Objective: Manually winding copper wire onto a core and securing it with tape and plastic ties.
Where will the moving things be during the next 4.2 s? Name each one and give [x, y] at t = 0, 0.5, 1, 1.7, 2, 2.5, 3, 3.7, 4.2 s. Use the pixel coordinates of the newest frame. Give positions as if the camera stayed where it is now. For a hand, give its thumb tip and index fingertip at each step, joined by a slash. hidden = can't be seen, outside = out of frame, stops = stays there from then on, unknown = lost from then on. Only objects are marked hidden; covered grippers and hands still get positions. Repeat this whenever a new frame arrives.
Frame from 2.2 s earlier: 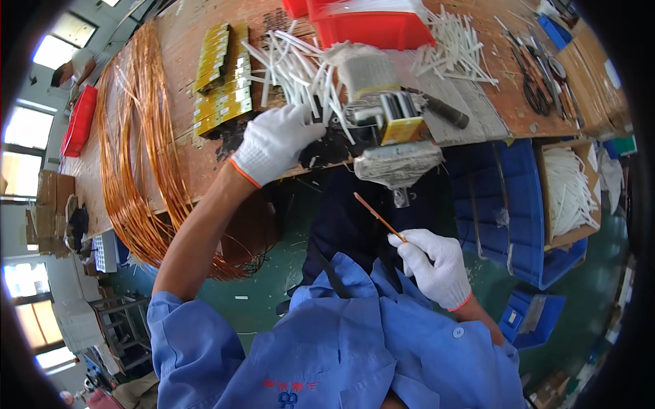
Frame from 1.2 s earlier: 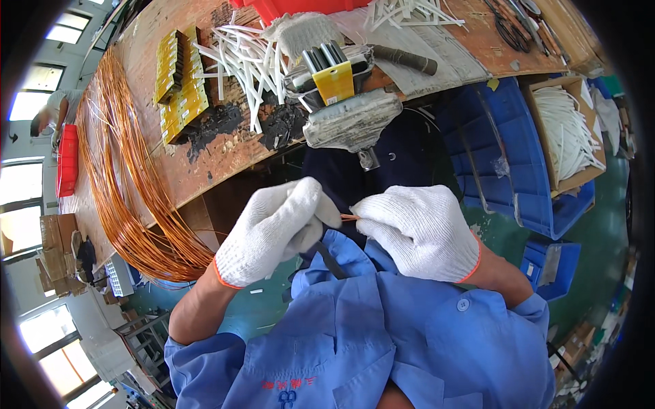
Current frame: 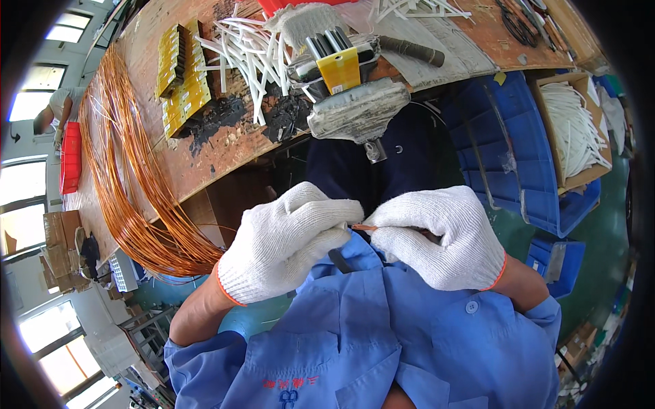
copper wire strand: [362, 227] [358, 231] [352, 228] [346, 227] [346, 228] [345, 223] [334, 202] [335, 220] [346, 225]
long white sleeve tube: hidden hidden hidden [226, 199] [224, 194] [237, 191] hidden hidden [218, 206]
left hand: [340, 240]/[351, 212] [339, 245]/[349, 212] [329, 241]/[339, 206] [318, 236]/[331, 197] [315, 242]/[330, 200] [326, 235]/[339, 200] [327, 209]/[334, 178] [316, 231]/[326, 187] [320, 240]/[334, 191]
right hand: [380, 241]/[373, 228] [374, 243]/[368, 231] [365, 241]/[361, 231] [364, 238]/[351, 226] [364, 233]/[354, 227] [364, 226]/[347, 222] [349, 213]/[339, 199] [349, 230]/[343, 220] [351, 238]/[340, 159]

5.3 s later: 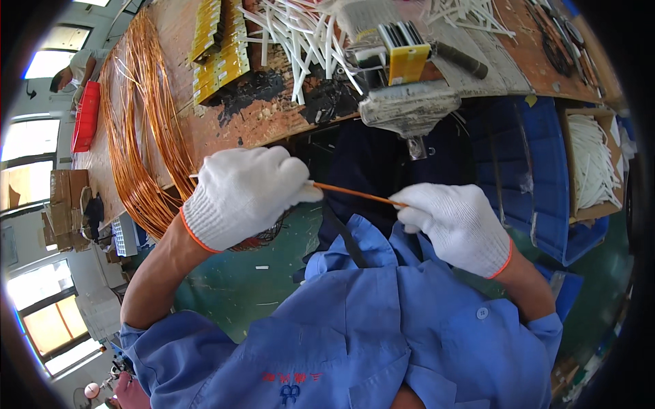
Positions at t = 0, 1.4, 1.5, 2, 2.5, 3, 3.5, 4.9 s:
copper wire strand: [358, 194] [297, 158] [290, 163] [281, 159] [326, 121] [390, 74] [440, 81] [456, 76]
long white sleeve tube: [309, 183] [335, 175] [326, 177] [305, 160] [333, 161] [367, 162] [405, 166] [392, 183]
left hand: [302, 199]/[284, 181] [416, 231]/[409, 222] [415, 225]/[402, 219] [406, 188]/[396, 181] [364, 108]/[351, 86] [390, 99]/[379, 89] [386, 120]/[379, 86] [380, 115]/[376, 73]
right hand: [397, 222]/[403, 204] [457, 231]/[443, 214] [457, 230]/[443, 214] [481, 197]/[443, 169] [485, 61]/[452, 20] [453, 84]/[435, 67] [464, 80]/[446, 70] outside

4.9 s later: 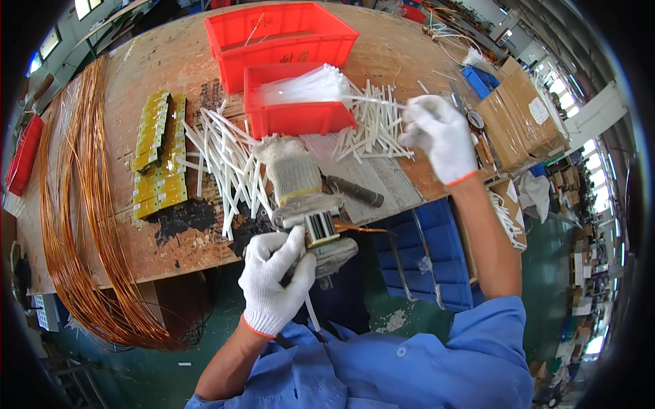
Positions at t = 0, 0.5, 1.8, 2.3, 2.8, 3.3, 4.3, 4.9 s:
copper wire strand: [358, 228] hidden [355, 223] [342, 222] [349, 227] [355, 232] [313, 249] [311, 237]
long white sleeve tube: [311, 311] [311, 303] [311, 304] [316, 305] [320, 304] [322, 304] [327, 300] [335, 305]
white plastic zip tie: [375, 100] [332, 261] [332, 303] [334, 289] [337, 269] [342, 234] stops
left hand: [299, 259]/[299, 231] [326, 266]/[298, 225] [304, 248]/[290, 224] [321, 256]/[298, 224] [319, 253]/[303, 226] [319, 247]/[302, 223] [315, 254]/[307, 220] [328, 249]/[289, 217]
right hand: [415, 108]/[412, 105] [351, 242]/[350, 234] [358, 322]/[357, 314] [347, 265]/[356, 248] [332, 249]/[323, 240] [371, 253]/[371, 232] [343, 228]/[343, 223] [296, 233]/[315, 223]

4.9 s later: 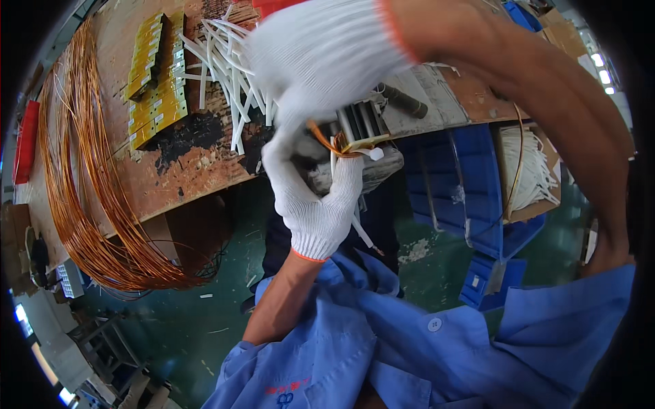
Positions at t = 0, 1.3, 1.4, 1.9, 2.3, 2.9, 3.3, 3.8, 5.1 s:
copper wire strand: [325, 141] [337, 136] [338, 136] [356, 154] [370, 169] [372, 167] [337, 133] hidden [382, 137]
long white sleeve tube: [360, 230] [356, 231] [356, 231] [334, 203] [313, 178] stops
left hand: [348, 158]/[294, 120] [376, 161]/[335, 126] [389, 158]/[342, 126] [359, 155]/[314, 129] [395, 164]/[340, 114] [385, 162]/[335, 100] [371, 147]/[332, 117] [363, 149]/[328, 121] [366, 145]/[330, 116]
right hand: [304, 137]/[328, 122] [314, 184]/[325, 167] [318, 103]/[331, 93] [286, 187]/[287, 162] [406, 239]/[406, 222] [407, 247]/[402, 232] [361, 94]/[371, 91] [282, 139]/[285, 118] [404, 185]/[402, 175]

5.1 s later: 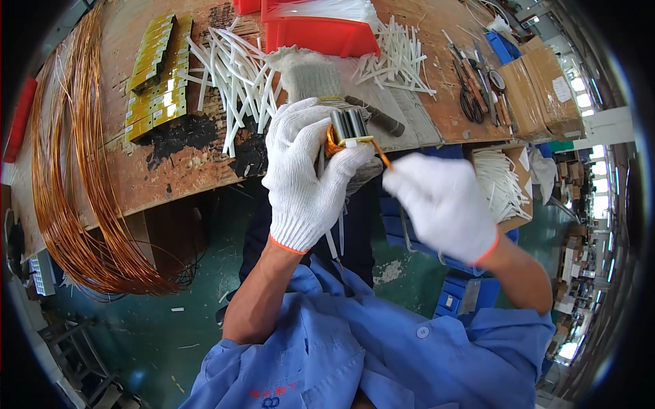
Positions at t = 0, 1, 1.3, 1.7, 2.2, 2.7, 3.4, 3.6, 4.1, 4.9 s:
copper wire strand: [377, 151] [350, 152] [334, 146] [338, 148] [343, 150] [349, 152] [349, 151] [303, 133] [338, 155] [327, 151]
left hand: [361, 158]/[334, 129] [368, 165]/[333, 124] [360, 156]/[316, 131] [351, 162]/[315, 133] [361, 169]/[320, 132] [362, 171]/[322, 134] [354, 166]/[321, 134] [335, 168]/[288, 136] [343, 167]/[321, 129] [344, 156]/[301, 122]
right hand: [392, 193]/[391, 185] [355, 239]/[362, 224] [360, 122]/[369, 123] [278, 181]/[286, 175] [342, 268]/[348, 260] [386, 228]/[392, 218] [382, 228]/[381, 217] [271, 217]/[272, 206] [376, 191]/[384, 191] [308, 102]/[339, 96]

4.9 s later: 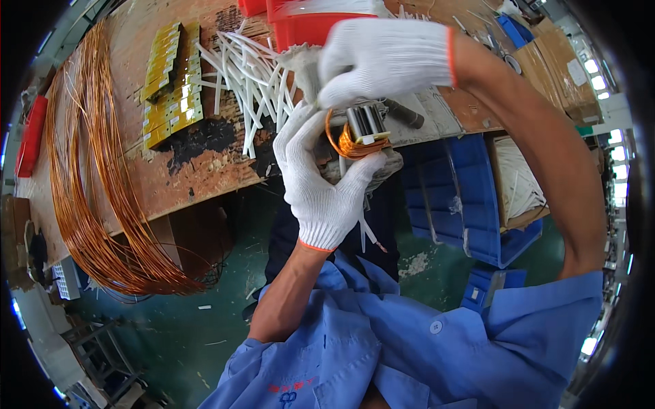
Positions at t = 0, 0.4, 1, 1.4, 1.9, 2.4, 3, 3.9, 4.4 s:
copper wire strand: [354, 148] [373, 149] [373, 149] [370, 148] [373, 149] [377, 149] [369, 148] [353, 153] [384, 149]
left hand: [372, 153]/[327, 119] [389, 172]/[358, 121] [388, 167]/[356, 116] [389, 158]/[350, 113] [394, 165]/[352, 120] [413, 174]/[363, 109] [388, 160]/[355, 112] [405, 256]/[419, 252] [440, 271]/[449, 262]
right hand: [333, 99]/[364, 91] [410, 239]/[421, 236] [426, 213]/[424, 205] [333, 96]/[333, 87] [342, 183]/[348, 161] [407, 254]/[408, 237] [417, 224]/[420, 214] [412, 86]/[413, 81] [478, 216]/[475, 194]

